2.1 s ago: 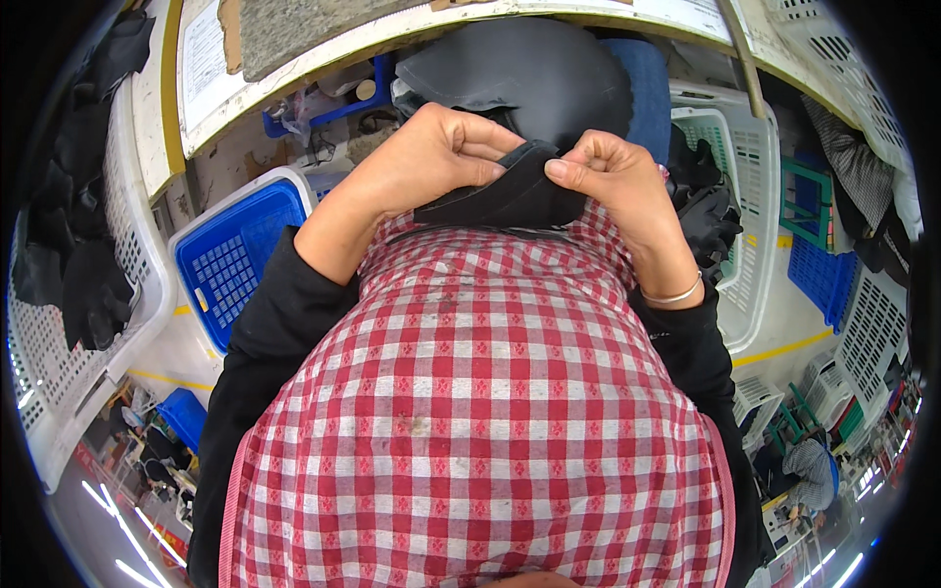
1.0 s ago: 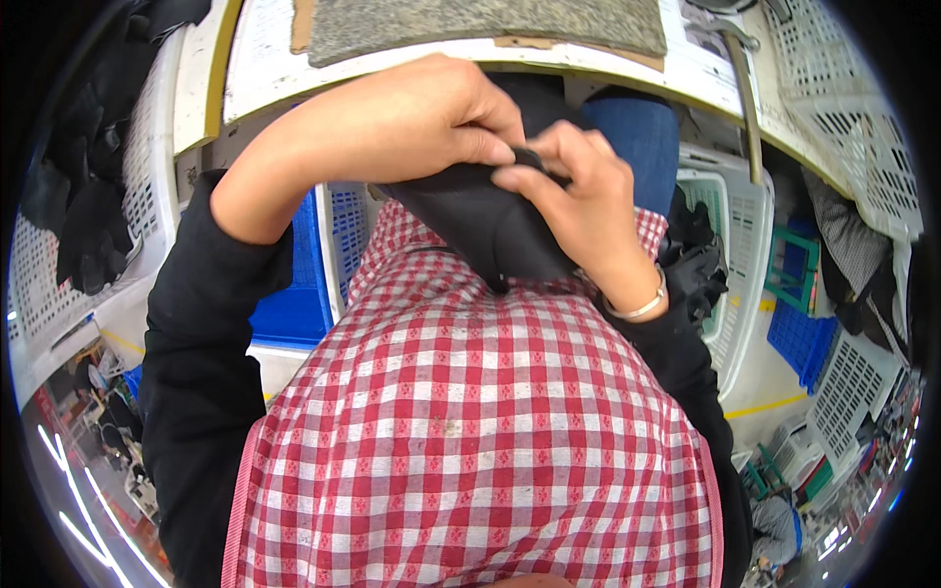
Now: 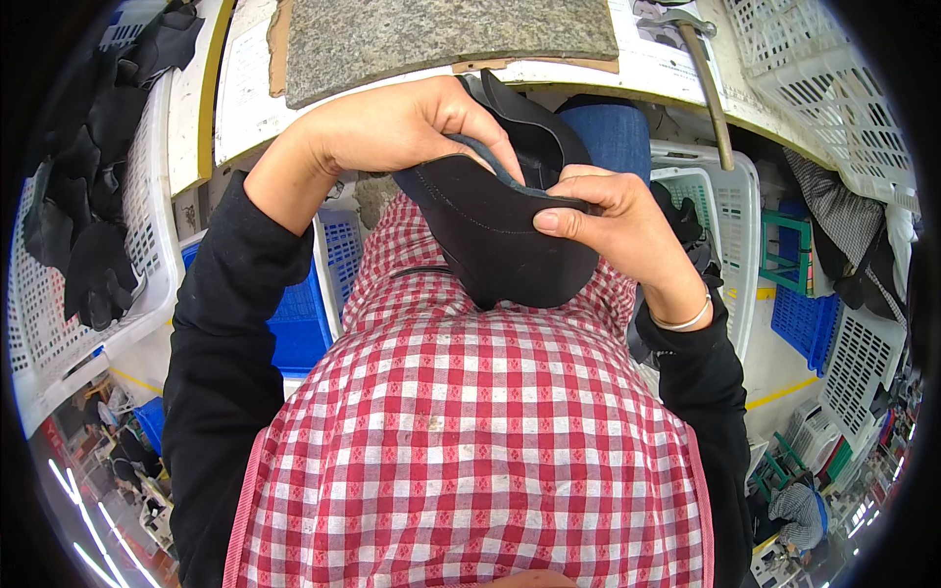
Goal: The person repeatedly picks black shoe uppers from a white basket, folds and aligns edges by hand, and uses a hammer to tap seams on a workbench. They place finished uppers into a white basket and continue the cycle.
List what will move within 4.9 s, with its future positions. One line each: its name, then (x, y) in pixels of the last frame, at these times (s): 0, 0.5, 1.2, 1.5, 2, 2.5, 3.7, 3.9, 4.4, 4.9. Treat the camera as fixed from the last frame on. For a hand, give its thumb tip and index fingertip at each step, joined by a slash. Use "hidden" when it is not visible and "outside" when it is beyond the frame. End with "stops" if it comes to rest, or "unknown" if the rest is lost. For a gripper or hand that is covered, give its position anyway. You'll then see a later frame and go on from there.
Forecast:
black leather shoe upper: (503, 206) (499, 205) (521, 202) (519, 201) (517, 200) (518, 201) (522, 194) (524, 193) (518, 195) (508, 182)
left hand: (493, 181)/(517, 177) (483, 187)/(504, 182) (463, 189)/(488, 185) (468, 187)/(490, 184) (472, 185)/(492, 185) (472, 190)/(495, 189) (472, 186)/(491, 184) (474, 186)/(492, 185) (477, 177)/(496, 180) (471, 192)/(461, 143)
right hand: (532, 227)/(537, 215) (520, 222)/(530, 213) (504, 226)/(510, 199) (501, 227)/(521, 203) (502, 225)/(516, 200) (504, 230)/(519, 206) (501, 223)/(516, 205) (502, 223)/(515, 203) (503, 227)/(515, 200) (525, 216)/(546, 209)

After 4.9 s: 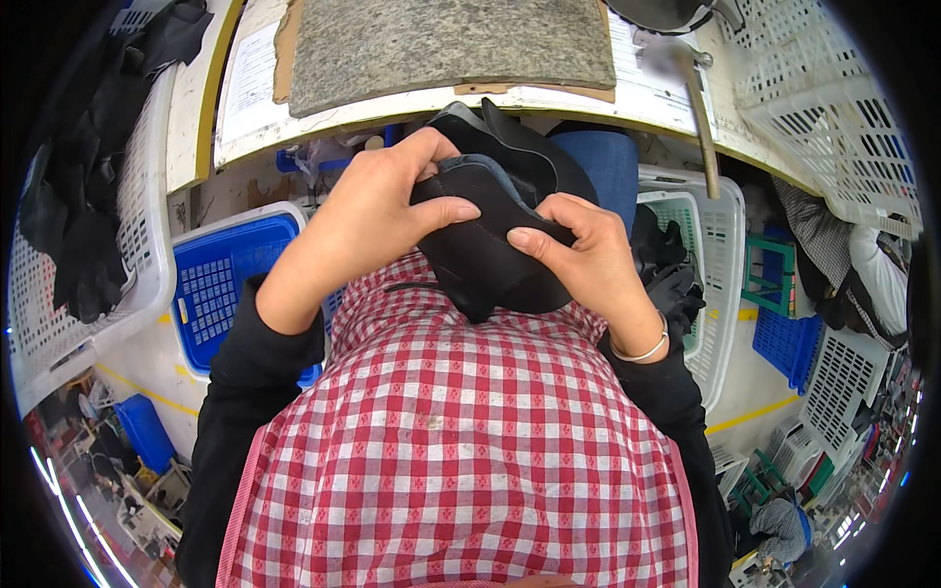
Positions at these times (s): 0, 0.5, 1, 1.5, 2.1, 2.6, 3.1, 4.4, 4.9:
black leather shoe upper: (500, 206) (496, 205) (494, 203) (523, 185) (528, 209) (539, 218) (560, 257) (476, 209) (303, 173)
left hand: (464, 215)/(458, 167) (474, 214)/(464, 140) (479, 217)/(473, 156) (463, 209)/(452, 193) (475, 232)/(493, 187) (483, 231)/(500, 183) (504, 242)/(513, 166) (443, 179)/(435, 166) (441, 40)/(401, 75)
right hand: (514, 240)/(534, 233) (498, 231)/(510, 185) (501, 233)/(516, 204) (491, 231)/(516, 210) (488, 251)/(517, 226) (518, 261)/(530, 232) (510, 235)/(505, 209) (479, 232)/(517, 208) (398, 247)/(403, 158)

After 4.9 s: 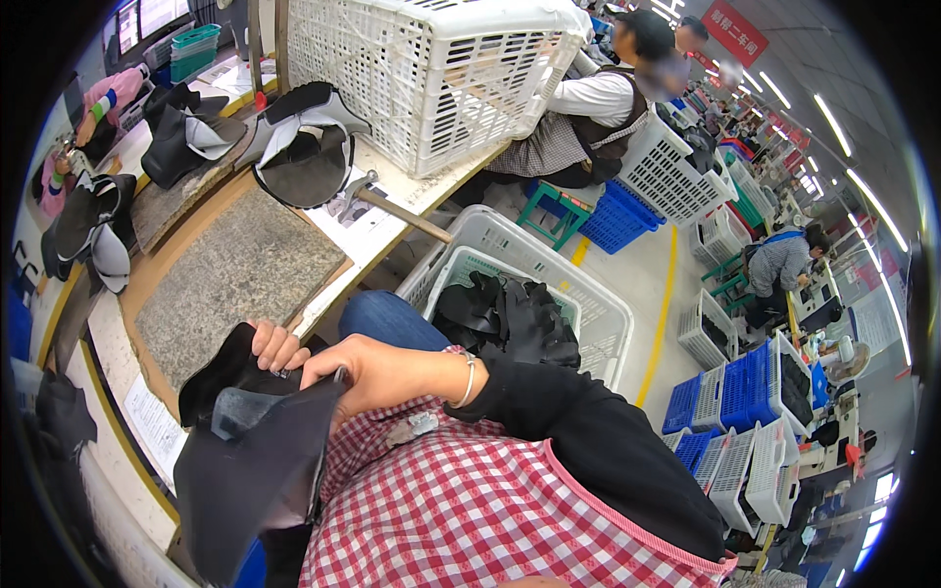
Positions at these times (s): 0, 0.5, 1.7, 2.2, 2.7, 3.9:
black leather shoe upper: (253, 441) (319, 407) (347, 385) (327, 378) (348, 389) (377, 338)
left hand: (251, 317)/(251, 352) (202, 351)/(224, 331) (323, 423)/(305, 386) (334, 420)/(324, 403) (364, 442)/(359, 422) (346, 374)/(339, 366)
right hand: (332, 429)/(294, 383) (373, 366)/(334, 318) (370, 377)/(349, 352) (410, 373)/(392, 361) (426, 385)/(398, 369) (374, 391)/(373, 388)

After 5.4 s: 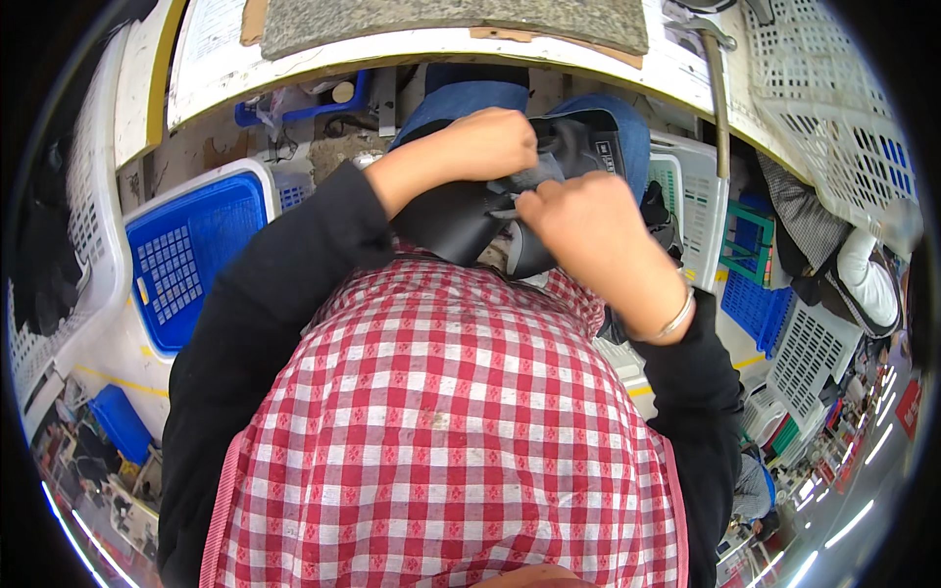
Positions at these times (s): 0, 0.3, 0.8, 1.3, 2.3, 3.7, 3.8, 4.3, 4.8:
black leather shoe upper: (507, 198) (514, 196) (509, 196) (509, 198) (510, 198) (510, 183) (512, 180) (502, 185) (504, 183)
left hand: (528, 161)/(517, 160) (518, 179)/(526, 170) (517, 163)/(519, 164) (505, 170)/(518, 167) (509, 173)/(520, 166) (508, 200)/(517, 179) (503, 201)/(513, 183) (520, 156)/(531, 151) (514, 161)/(533, 155)
right hand: (544, 222)/(540, 213) (561, 210)/(563, 196) (542, 193)/(564, 178) (547, 193)/(573, 182) (542, 192)/(568, 178) (546, 194)/(569, 166) (553, 187)/(577, 173) (558, 185)/(578, 186) (551, 183)/(575, 181)

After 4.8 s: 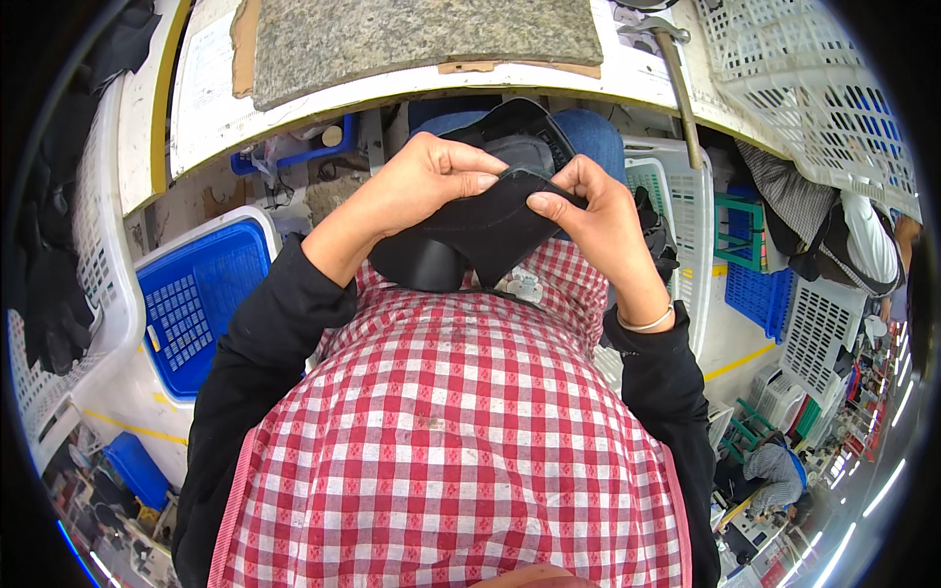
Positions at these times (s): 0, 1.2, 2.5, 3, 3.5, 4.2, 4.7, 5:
black leather shoe upper: (485, 206) (457, 211) (460, 209) (459, 207) (488, 75) outside outside outside
wooden-handled hammer: (678, 85) (678, 85) (678, 85) (678, 85) (678, 85) (671, 62) outside outside
left hand: (492, 184)/(509, 176) (500, 172)/(504, 181) (494, 211)/(511, 186) (463, 232)/(461, 219) (401, 111)/(443, 48) outside outside outside
right hand: (529, 199)/(551, 194) (497, 206)/(527, 185) (473, 228)/(492, 207) (476, 242)/(493, 223) (515, 187)/(532, 166) (684, 92)/(687, 67) outside outside

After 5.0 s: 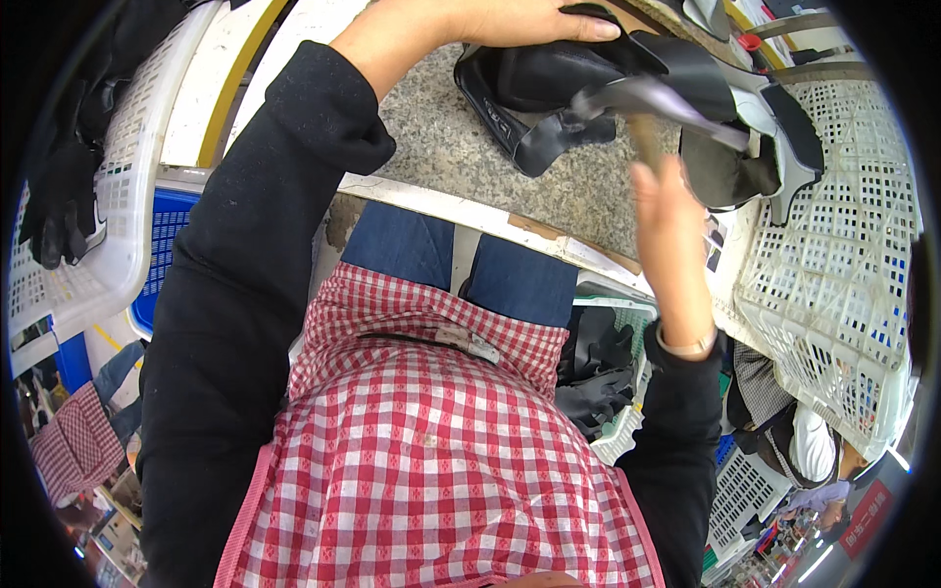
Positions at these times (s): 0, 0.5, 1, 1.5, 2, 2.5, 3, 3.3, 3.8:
black leather shoe upper: (566, 81) (585, 82) outside (511, 116) (558, 125) (519, 131) (520, 128) outside outside
wooden-handled hammer: (647, 140) (614, 168) (609, 199) (601, 198) (602, 184) (644, 183) (552, 220) (683, 271) (689, 252)
left hand: (606, 36)/(594, 26) (586, 55)/(574, 26) outside (546, 121)/(597, 57) (511, 161)/(574, 101) (500, 151)/(519, 64) (491, 165)/(491, 64) unknown
right hand: (624, 163)/(647, 177) (582, 194)/(605, 194) (603, 246)/(621, 238) (592, 219)/(612, 227) (596, 204)/(616, 213) (619, 208)/(642, 214) (557, 251)/(580, 246) (677, 289)/(689, 282) (682, 272)/(709, 254)

